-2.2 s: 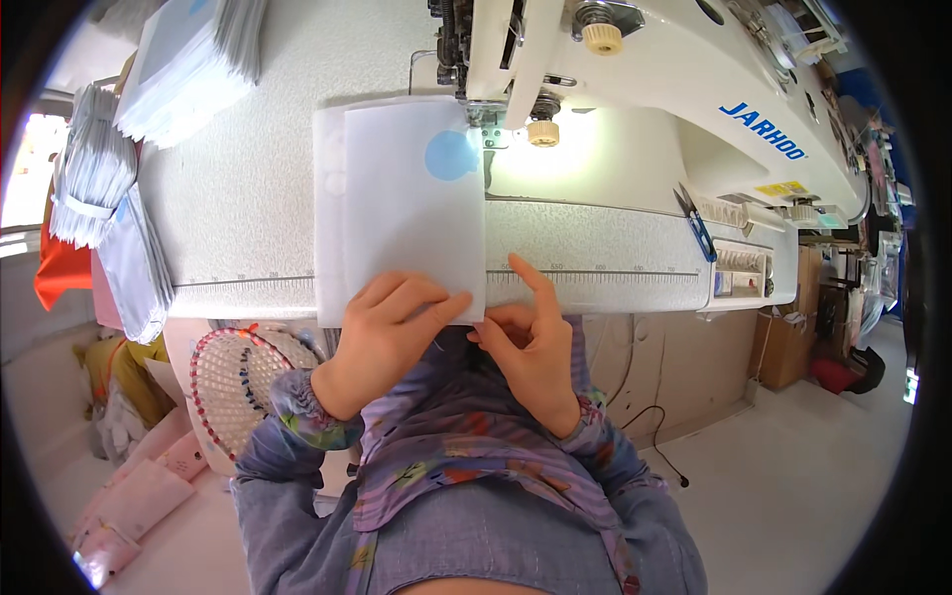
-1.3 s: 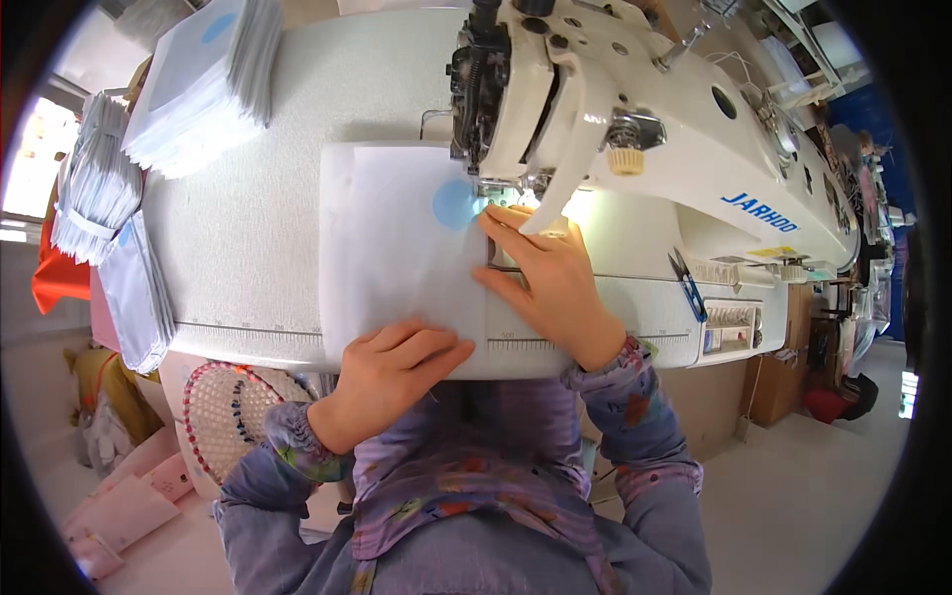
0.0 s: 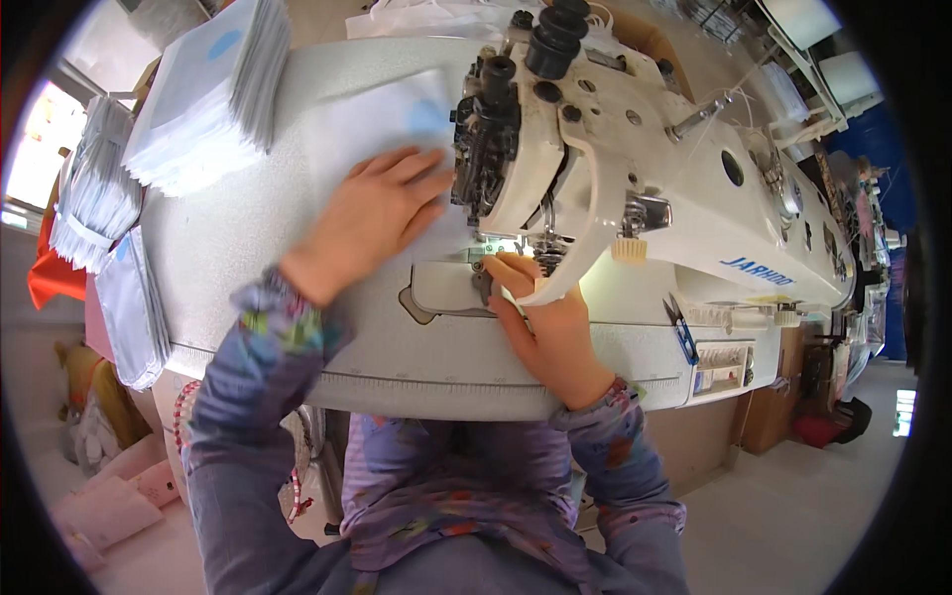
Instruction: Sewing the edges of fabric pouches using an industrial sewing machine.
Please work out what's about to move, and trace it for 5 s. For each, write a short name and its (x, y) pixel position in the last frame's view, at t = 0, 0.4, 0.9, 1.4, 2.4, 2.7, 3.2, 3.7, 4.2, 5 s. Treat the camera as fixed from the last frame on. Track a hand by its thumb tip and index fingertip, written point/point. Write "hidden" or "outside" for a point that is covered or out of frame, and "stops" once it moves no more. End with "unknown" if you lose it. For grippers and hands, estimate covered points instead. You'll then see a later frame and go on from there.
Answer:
white fabric pouch with blue dot: (387, 156) (385, 317) (387, 314) (384, 286) (393, 254) (413, 305) (422, 275) (418, 199) (414, 157) (380, 294)
left hand: (434, 217)/(455, 190) (448, 316)/(460, 266) (444, 318)/(461, 267) (418, 314)/(448, 296) (402, 270)/(450, 254) (438, 314)/(466, 270) (434, 335)/(456, 306) (416, 275)/(451, 274) (419, 234)/(457, 228) (456, 307)/(473, 256)
right hand: (496, 305)/(487, 263) (505, 304)/(480, 275) (507, 307)/(482, 278) (512, 315)/(480, 284) (511, 299)/(470, 260) (518, 291)/(479, 256) (517, 299)/(476, 271) (523, 301)/(476, 273) (519, 296)/(483, 261) (525, 284)/(523, 264)

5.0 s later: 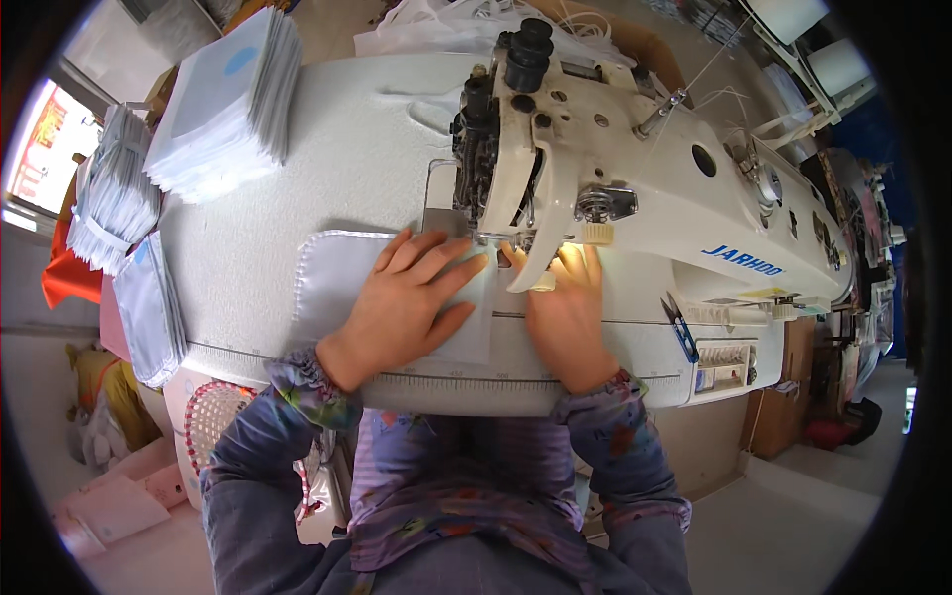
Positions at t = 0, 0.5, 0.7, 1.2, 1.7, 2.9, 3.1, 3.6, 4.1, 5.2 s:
white fabric pouch with blue dot: (390, 297) (394, 293) (393, 278) (392, 240) (379, 183) (144, 314) stops
white fabric pouch with blue dot: (213, 83) (213, 83) (213, 83) (213, 83) (213, 83) (213, 83) (212, 87) (223, 184) (388, 357) (403, 353)
left hand: (462, 308)/(477, 259) (463, 304)/(479, 255) (455, 329)/(466, 294) (425, 303)/(461, 294) (428, 227)/(454, 217) (174, 210)/(149, 179) (229, 134)/(234, 94) (255, 269)/(258, 232) (407, 279)/(403, 256) (461, 312)/(462, 273)
right hand: (528, 286)/(526, 267) (532, 283)/(516, 250) (502, 315)/(496, 269) (486, 334)/(482, 288) (490, 312)/(492, 270) (510, 298)/(506, 260) (510, 298)/(505, 262) (495, 336)/(492, 294) (452, 386)/(461, 326) (456, 394)/(470, 344)

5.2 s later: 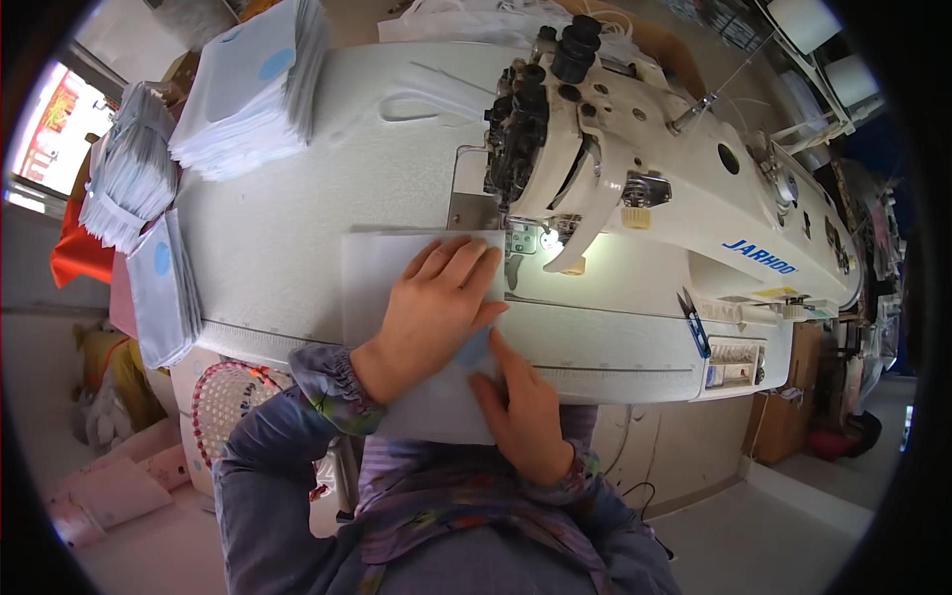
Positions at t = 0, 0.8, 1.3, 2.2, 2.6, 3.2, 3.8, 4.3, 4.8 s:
white fabric pouch with blue dot: (424, 335) (427, 312) (439, 312) (434, 315) (433, 312) (433, 312) (430, 244) (433, 165) (420, 148)
left hand: (482, 297)/(485, 259) (493, 292)/(501, 242) (479, 347)/(494, 314) (444, 420)/(469, 389) (445, 419)/(479, 397) (441, 416)/(475, 393) (448, 339)/(479, 314) (452, 253)/(482, 239) (468, 201)/(485, 184)
right hand: (473, 379)/(490, 329) (590, 253)/(591, 233) (621, 214)/(621, 194) (488, 410)/(519, 353) (491, 406)/(519, 354) (508, 301)/(514, 254) (506, 302)/(511, 254) (503, 305)/(508, 255) (514, 300)/(512, 254)

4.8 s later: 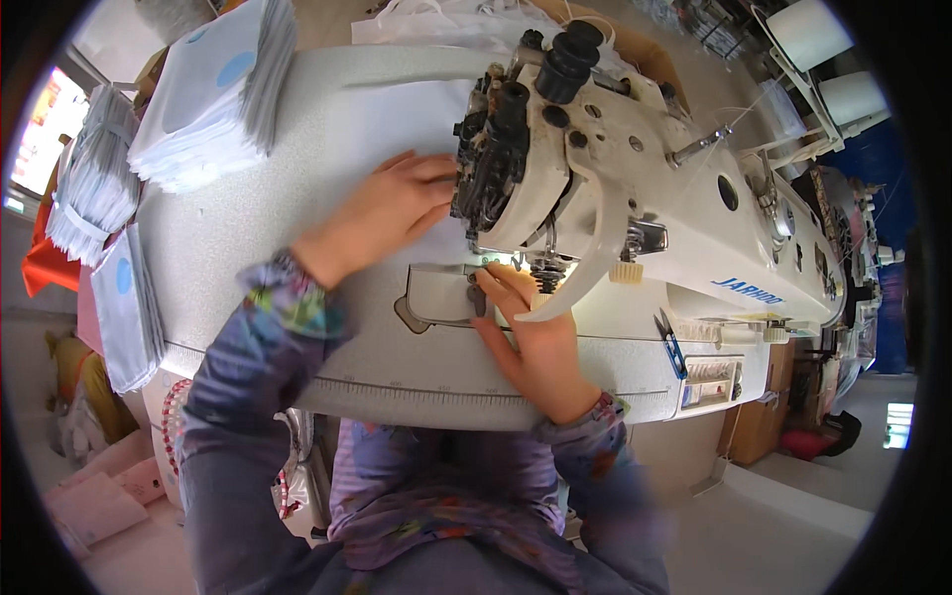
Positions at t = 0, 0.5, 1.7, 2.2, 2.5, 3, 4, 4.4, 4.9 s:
white fabric pouch with blue dot: (390, 161) (386, 325) (403, 273) (418, 310) (420, 285) (424, 206) (384, 311) (382, 302) (382, 249)
left hand: (439, 218)/(458, 199) (442, 318)/(458, 270) (415, 280)/(456, 264) (447, 328)/(462, 282) (428, 356)/(456, 339) (420, 277)/(455, 273) (470, 329)/(477, 280) (461, 323)/(471, 276) (422, 300)/(457, 298)
right hand: (487, 322)/(485, 276) (500, 318)/(478, 287) (502, 307)/(476, 269) (518, 314)/(477, 276) (519, 314)/(480, 281) (523, 313)/(483, 280) (532, 283)/(504, 251) (527, 306)/(493, 277) (517, 309)/(482, 281)

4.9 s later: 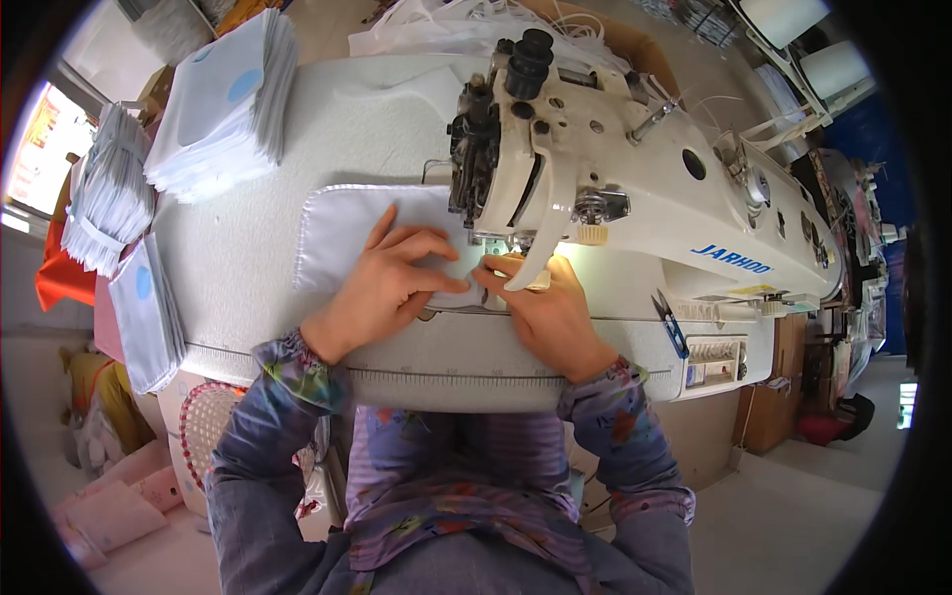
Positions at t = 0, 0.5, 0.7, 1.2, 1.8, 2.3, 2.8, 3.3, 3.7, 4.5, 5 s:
white fabric pouch with blue dot: (384, 247) (377, 188) (383, 178) (375, 237) (264, 337) (219, 396) (222, 387) (224, 386) (224, 385) (271, 400) (251, 287)
left hand: (424, 293)/(457, 289) (421, 223)/(452, 230) (405, 179)/(418, 173) (322, 251)/(312, 234) (178, 343)/(175, 331) (208, 357)/(189, 343) (201, 355)/(182, 343) (200, 355)/(182, 344) (200, 355)/(182, 343) (141, 356)/(134, 360) (199, 397)/(200, 367)
right hand: (515, 297)/(479, 272) (516, 293)/(482, 269) (524, 292)/(491, 268) (496, 295)/(475, 268) (302, 403)/(282, 371) (258, 415)/(237, 402) (292, 420)/(268, 389) (295, 422)/(269, 389) (296, 421)/(271, 389) (294, 381)/(285, 374) (325, 311)/(320, 294)

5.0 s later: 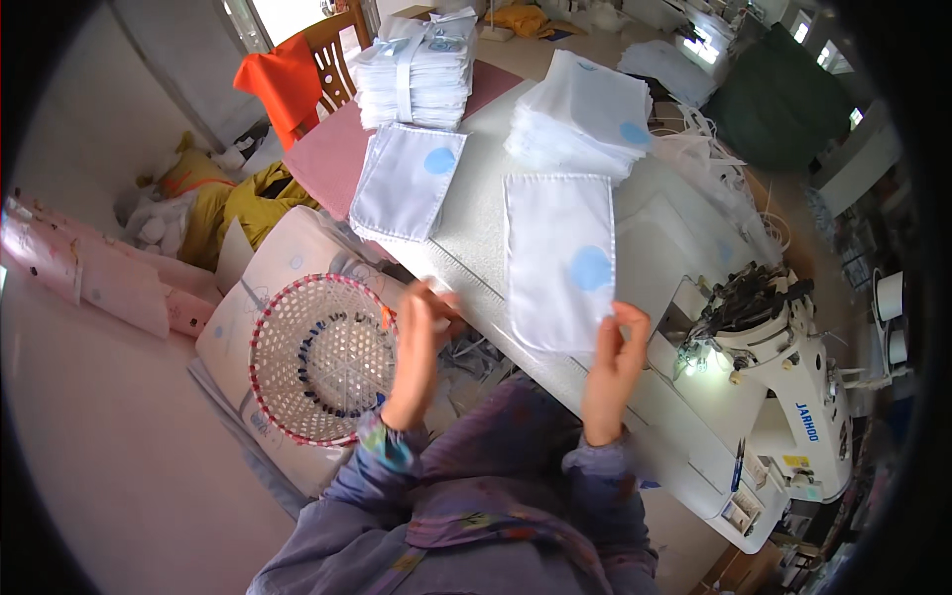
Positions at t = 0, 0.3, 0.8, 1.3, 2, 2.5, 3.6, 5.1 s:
white fabric pouch with blue dot: (561, 262) (417, 165) (401, 174) stops
white fabric pouch with blue dot: (592, 101) (592, 101) (592, 101) (590, 102) (613, 346) (596, 369) (602, 380) (621, 367)
white fabric trimmings: (692, 235) (692, 235) (692, 235) (793, 239) hidden hidden hidden hidden
left hand: (419, 292)/(418, 269) (392, 199)/(378, 160) (551, 157)/(568, 125) (572, 140)/(593, 130) (581, 414)/(601, 398) (628, 312)/(626, 298) (635, 365)/(654, 349) (582, 444)/(613, 423)
right hand: (600, 318)/(604, 306) (521, 333)/(545, 286) (709, 412)/(720, 396) (722, 357)/(736, 337) (643, 400)/(646, 371) (608, 407)/(641, 374) (603, 419)/(637, 390) (599, 453)/(628, 429)

